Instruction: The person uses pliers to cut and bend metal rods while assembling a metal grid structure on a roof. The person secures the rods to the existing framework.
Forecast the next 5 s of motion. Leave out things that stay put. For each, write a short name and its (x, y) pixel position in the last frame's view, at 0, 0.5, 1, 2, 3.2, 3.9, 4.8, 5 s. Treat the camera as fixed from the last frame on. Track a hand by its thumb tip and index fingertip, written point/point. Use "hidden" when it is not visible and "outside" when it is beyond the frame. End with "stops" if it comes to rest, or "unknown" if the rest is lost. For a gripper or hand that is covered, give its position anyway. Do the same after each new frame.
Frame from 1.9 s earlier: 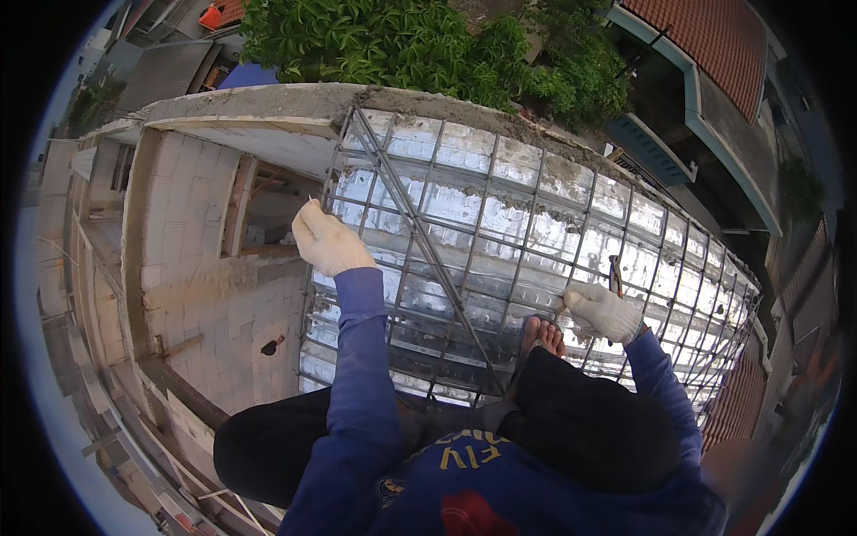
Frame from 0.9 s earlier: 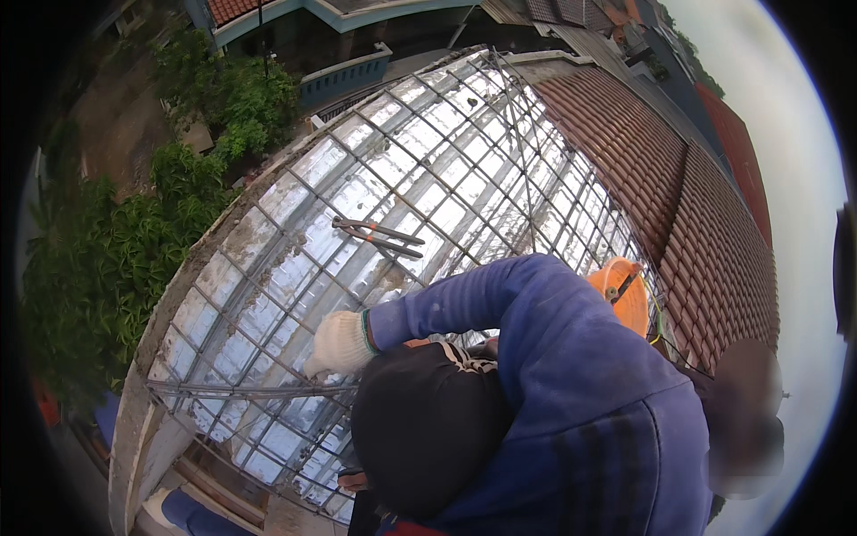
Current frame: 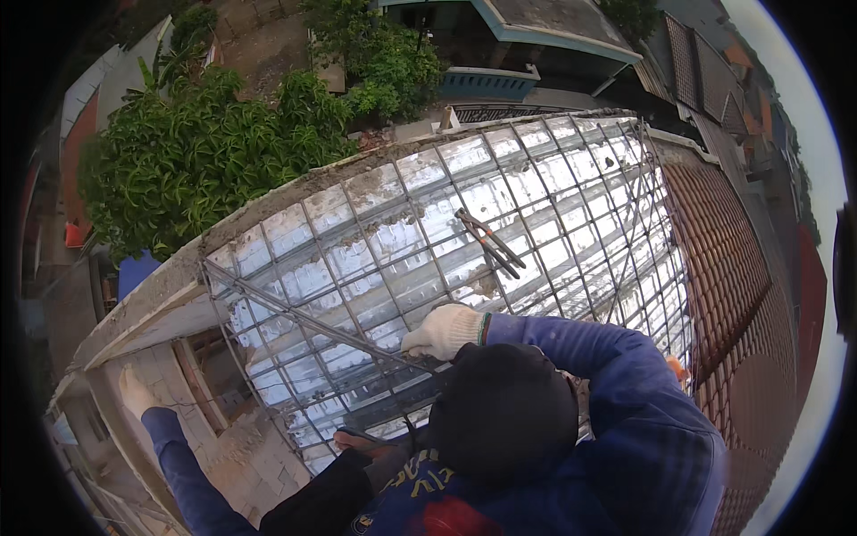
left hand: (131, 354)/(128, 350) (217, 330)/(215, 329) (223, 341)/(233, 358) (208, 409)/(210, 395) (410, 502)/(416, 502) (358, 482)/(355, 482) outside outside
right hand: (421, 354)/(415, 348) (452, 292)/(448, 292) (302, 203)/(309, 198) (277, 393)/(282, 382) (280, 357)/(274, 352) (291, 353)/(289, 349) (275, 340)/(267, 333) (273, 324)/(266, 317)

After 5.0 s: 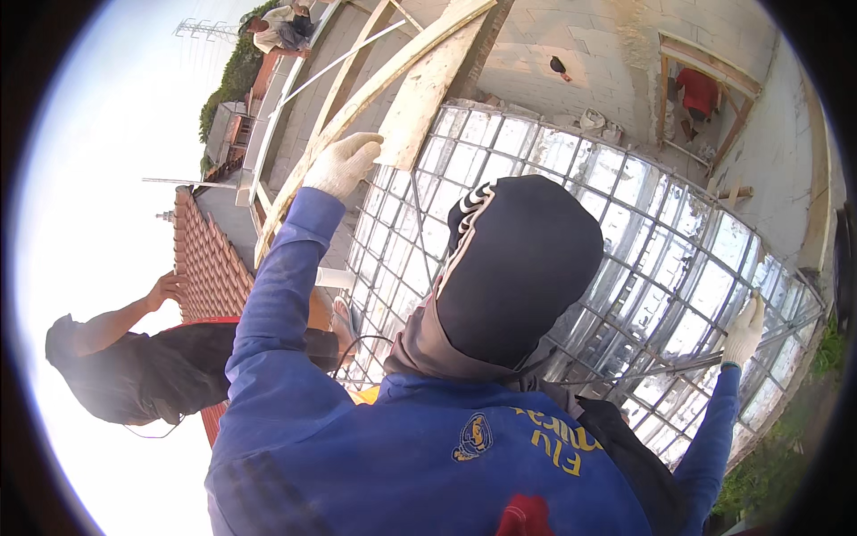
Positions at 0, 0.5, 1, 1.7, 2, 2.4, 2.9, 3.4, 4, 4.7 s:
thin tie wire: hidden hidden hidden hidden hidden (688, 465) (651, 433) (590, 494) (580, 422) (608, 419)
left hand: (376, 150)/(379, 146) (407, 212)/(396, 223) (430, 201)/(418, 206) (437, 197)/(425, 205) (454, 193)/(448, 204) (473, 193)/(471, 208) (474, 159)/(467, 173) (658, 254)/(640, 247) (631, 350)/(619, 351) (630, 352)/(619, 361)
right hand: (755, 303)/(759, 293) (795, 374)/(799, 369) unknown

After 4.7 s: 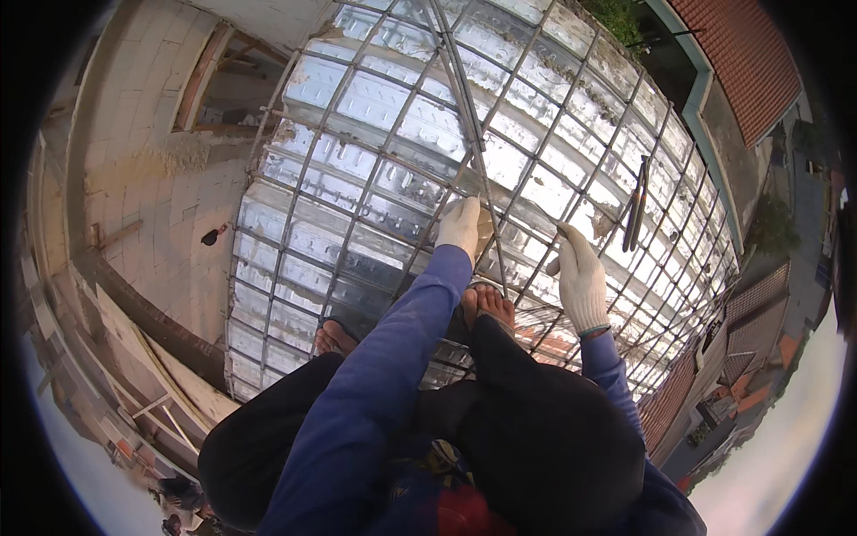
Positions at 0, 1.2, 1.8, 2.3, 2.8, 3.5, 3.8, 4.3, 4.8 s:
long-handled metal pliers: (636, 204) (636, 204) (636, 204) (636, 204) (636, 204) (636, 204) (636, 204) (636, 204) (638, 185)
thin tie wire: (552, 221) hidden (508, 199) (500, 207) (500, 201) (488, 204) (494, 199) (499, 213) (491, 210)
left hand: (469, 197)/(484, 206) (505, 195)/(501, 196) (494, 194)/(501, 207) (499, 218)/(491, 201) (497, 208)/(507, 209) (496, 205)/(501, 200) (495, 202)/(502, 198) (486, 203)/(494, 205) (484, 203)/(492, 203)
right hand: (567, 244)/(562, 230) (523, 180)/(524, 176) (520, 205)/(518, 196) (494, 215)/(515, 210) (504, 200)/(514, 203) (500, 223)/(498, 207) (503, 219)/(507, 210) (582, 251)/(598, 244) (627, 203)/(647, 202)

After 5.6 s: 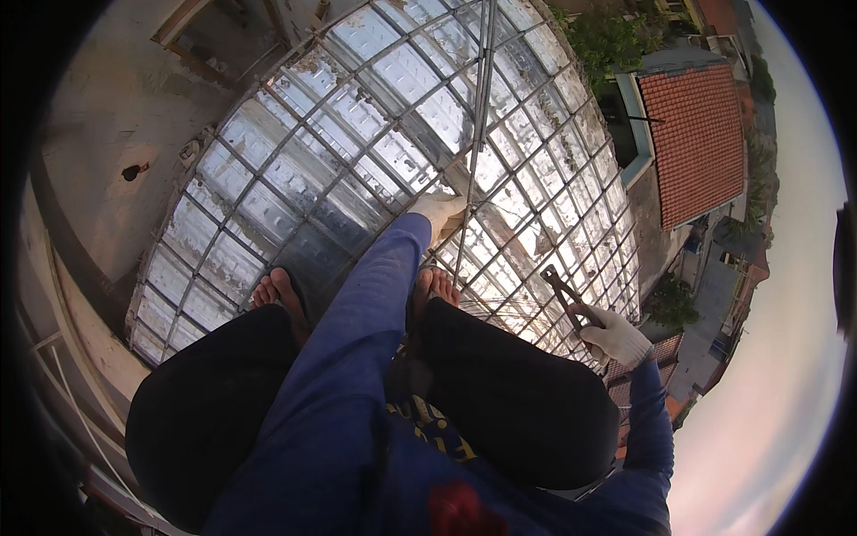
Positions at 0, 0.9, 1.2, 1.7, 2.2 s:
long-handled metal pliers: (569, 301) (515, 214) (506, 214) (508, 233) (509, 234)
right hand: (588, 332)/(575, 310) (545, 224)/(535, 203) (538, 225)/(531, 215) (522, 266)/(529, 243) (524, 245)/(530, 258)

